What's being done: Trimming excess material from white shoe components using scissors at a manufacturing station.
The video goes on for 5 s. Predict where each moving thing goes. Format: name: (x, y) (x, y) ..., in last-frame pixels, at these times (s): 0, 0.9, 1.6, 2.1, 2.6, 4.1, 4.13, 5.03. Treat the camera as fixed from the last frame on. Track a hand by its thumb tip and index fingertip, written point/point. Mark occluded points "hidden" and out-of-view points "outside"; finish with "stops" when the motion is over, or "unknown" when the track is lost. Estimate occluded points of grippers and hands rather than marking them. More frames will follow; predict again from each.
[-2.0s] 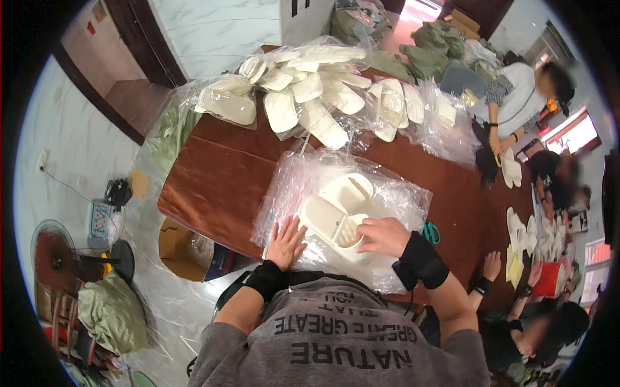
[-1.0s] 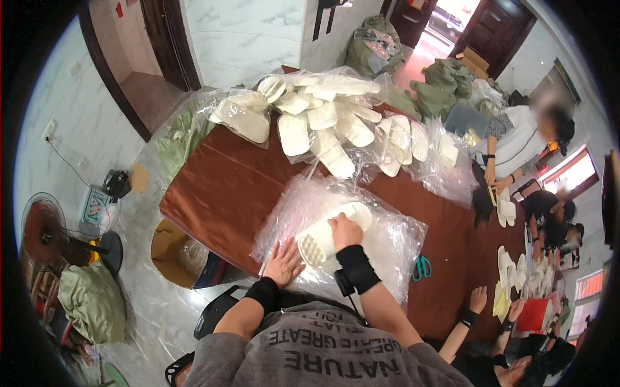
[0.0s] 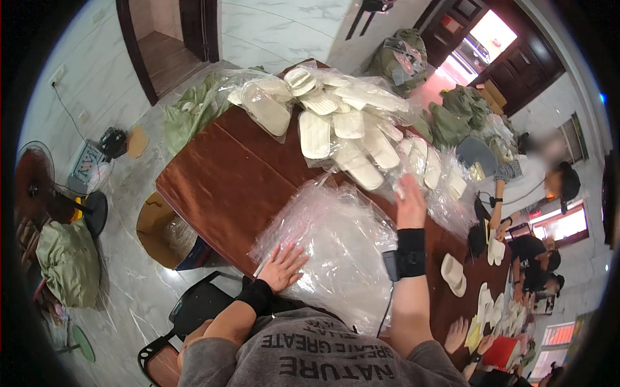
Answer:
white slide slipper: (358, 165) (358, 165) (358, 165) (381, 264) (369, 260) (374, 232) (375, 235) (452, 284)
white slide slipper: (379, 146) (379, 146) (379, 146) (358, 283) (351, 282) (352, 278) (354, 279) (415, 296)
clear plastic bag: (366, 162) (366, 162) (349, 270) (351, 267) (345, 263) stops
left hand: (302, 276)/(309, 258) (299, 272)/(306, 255) (324, 258)/(327, 231) (298, 261)/(299, 256) (313, 263)/(320, 256) (329, 243)/(330, 229) (334, 247)/(335, 234) (318, 249)/(316, 235)
right hand: (415, 190)/(414, 177) (310, 300)/(301, 287) (392, 301)/(402, 296) (400, 288)/(410, 277) (382, 282)/(396, 273) (412, 286)/(408, 273) (417, 287)/(406, 273) (463, 311)/(464, 309)

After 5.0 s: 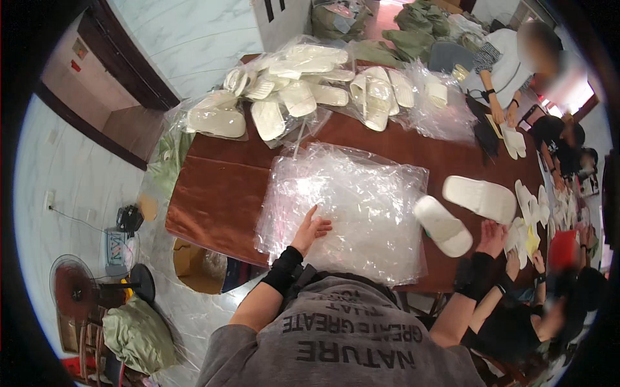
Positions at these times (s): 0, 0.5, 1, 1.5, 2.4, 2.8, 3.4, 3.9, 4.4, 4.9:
white slide slipper: (479, 197) (493, 218) stops
white slide slipper: (443, 225) (467, 225) stops
white slide slipper: (215, 104) (215, 104) (215, 104) (241, 123) (368, 218) (368, 214) (370, 212) (370, 214) (365, 215) (357, 215)
white slide slipper: (216, 122) (216, 122) (216, 122) (232, 135) (346, 250) (343, 249) (356, 248) (361, 248) (357, 249) (351, 249)
clear plastic bag: (211, 115) (211, 115) (211, 115) (221, 121) (356, 237) (347, 234) (344, 228) (351, 229) (350, 229) (345, 229)
left hand: (319, 217)/(315, 206) (307, 202)/(316, 201) (217, 132)/(209, 134) (201, 109)/(207, 117) (323, 218)/(320, 198) (296, 213)/(280, 191) (278, 197)/(288, 197) (318, 233)/(325, 215) (325, 233)/(325, 214) (317, 239)/(320, 224)
right hand: (499, 223)/(501, 220) (393, 246)/(396, 227) (395, 249)/(399, 230) (390, 250)/(395, 231) (393, 240)/(392, 229) (398, 229)/(402, 227) (405, 216)/(404, 215) (407, 219)/(402, 223) (404, 218)/(398, 222) (397, 219)/(393, 221)

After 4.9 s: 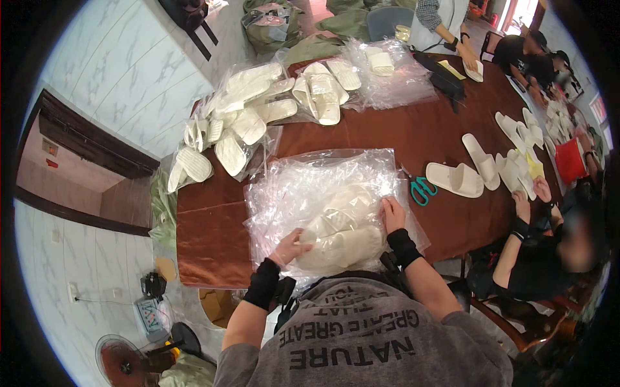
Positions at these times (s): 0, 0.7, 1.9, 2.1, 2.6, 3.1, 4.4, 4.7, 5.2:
white slide slipper: (341, 213) (217, 185) (322, 195) (319, 197) (318, 196) stops
white slide slipper: (341, 249) (253, 256) (340, 228) (341, 227) (318, 235) stops
clear plastic bag: (334, 230) (335, 217) stops
teal-handled scissors: (419, 189) (419, 189) (419, 200) (418, 202) (371, 231) (335, 242) (402, 181) (408, 191) (409, 200)
left hand: (311, 249)/(310, 233) (205, 254)/(207, 239) (322, 217)/(319, 210) (318, 219)/(316, 212) (303, 213)/(297, 203) (302, 215)/(297, 205) (216, 263)/(213, 254) (188, 299)/(181, 297) (313, 225)/(306, 207)
right hand: (383, 202)/(381, 204) (385, 200)/(387, 202) (421, 216)/(427, 200) (422, 214)/(426, 195) (371, 238)/(361, 233) (337, 228)/(327, 250) (398, 192)/(402, 176) (409, 190)/(413, 180) (364, 209)/(364, 205)

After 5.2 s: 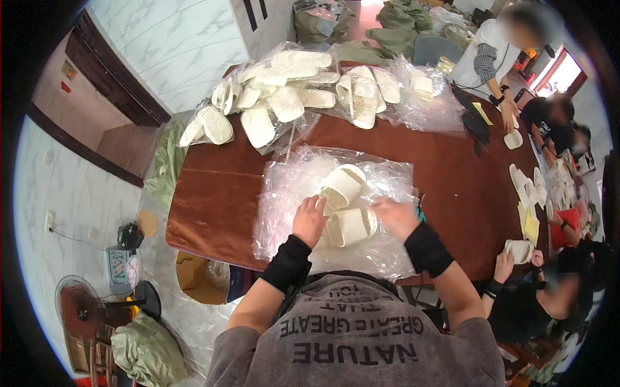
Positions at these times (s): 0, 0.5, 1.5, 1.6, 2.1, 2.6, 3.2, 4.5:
white slide slipper: (339, 189) (348, 191) (460, 159) stops
white slide slipper: (347, 227) (346, 235) (459, 171) stops
white slide slipper: (286, 104) (286, 104) (286, 104) (286, 104) (286, 104) (289, 138) (411, 175) (339, 205)
white slide slipper: (258, 126) (258, 126) (258, 126) (258, 126) (258, 126) (257, 151) (389, 187) (343, 245)
clear plastic bag: (278, 123) (278, 123) (278, 123) (278, 123) (278, 123) (272, 142) (413, 198) (338, 224)
left hand: (321, 218)/(320, 199) (323, 210)/(321, 195) (306, 234)/(302, 213) (302, 236)/(299, 216) (248, 156)/(248, 159) (242, 125)/(248, 124) (339, 205)/(364, 202) (271, 231)/(277, 233)
right hand: (375, 215)/(375, 212) (367, 250)/(364, 247) (383, 211)/(385, 188) (361, 227)/(360, 203) (356, 234)/(356, 211) (357, 233)/(357, 211) (378, 228)/(377, 219) (393, 217)/(396, 203)

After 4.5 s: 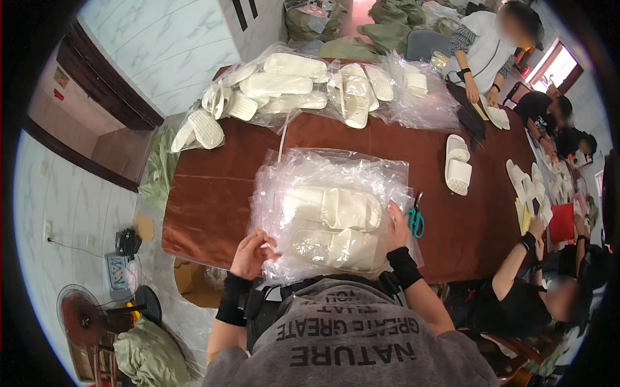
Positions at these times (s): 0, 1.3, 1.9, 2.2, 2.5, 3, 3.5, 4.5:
white slide slipper: (332, 208) (322, 215) (178, 193) (342, 188) (322, 202) stops
white slide slipper: (337, 248) (344, 251) (216, 216) (373, 234) (354, 232) stops
teal-handled scissors: (415, 219) (415, 219) (415, 219) (415, 219) (415, 219) (411, 213) (423, 214) (424, 231)
left hand: (264, 236)/(270, 238) (329, 240)/(329, 232) (194, 224)/(191, 208) (340, 222)/(349, 206) (324, 221)/(325, 213) (333, 238)/(338, 227) (326, 237)/(327, 233) (327, 219)/(326, 216)
right hand: (388, 218)/(391, 204) (376, 219)/(380, 204) (379, 220)/(379, 205) (377, 219)/(380, 206) (395, 221)/(399, 210) (410, 222)/(416, 209) (420, 225)/(426, 212) (422, 234)/(415, 218)

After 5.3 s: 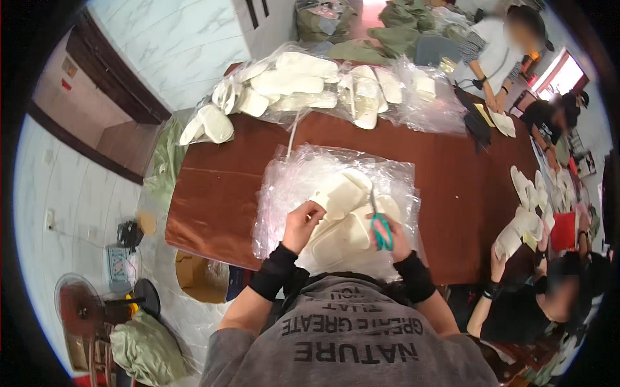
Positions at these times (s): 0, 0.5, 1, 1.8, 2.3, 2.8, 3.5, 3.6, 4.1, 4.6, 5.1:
white slide slipper: (337, 196) (337, 196) (337, 196) (337, 196) (337, 196) (342, 193) (465, 166) stops
white slide slipper: (351, 235) (351, 235) (351, 235) (345, 234) (320, 243) (310, 227) (449, 172) stops
teal-handled scissors: (380, 227) (423, 219) stops
left hand: (322, 215)/(320, 213) (151, 259)/(154, 258) (152, 271)/(142, 272) (289, 236)/(293, 224) (302, 248)/(296, 229) (301, 244)/(298, 224) (308, 246)/(298, 227) (307, 248)/(296, 228) (311, 244)/(301, 224) (291, 248)/(289, 236) (212, 149)/(210, 154)
right hand: (376, 222)/(369, 219) (425, 214)/(428, 202) (375, 217)/(362, 203) (379, 239)/(379, 236) (319, 251)/(324, 242) (306, 218)/(315, 216) (425, 151)/(426, 123) (378, 213)/(368, 171) (267, 327)/(257, 329) (238, 240)/(237, 238) (349, 236)/(342, 219)

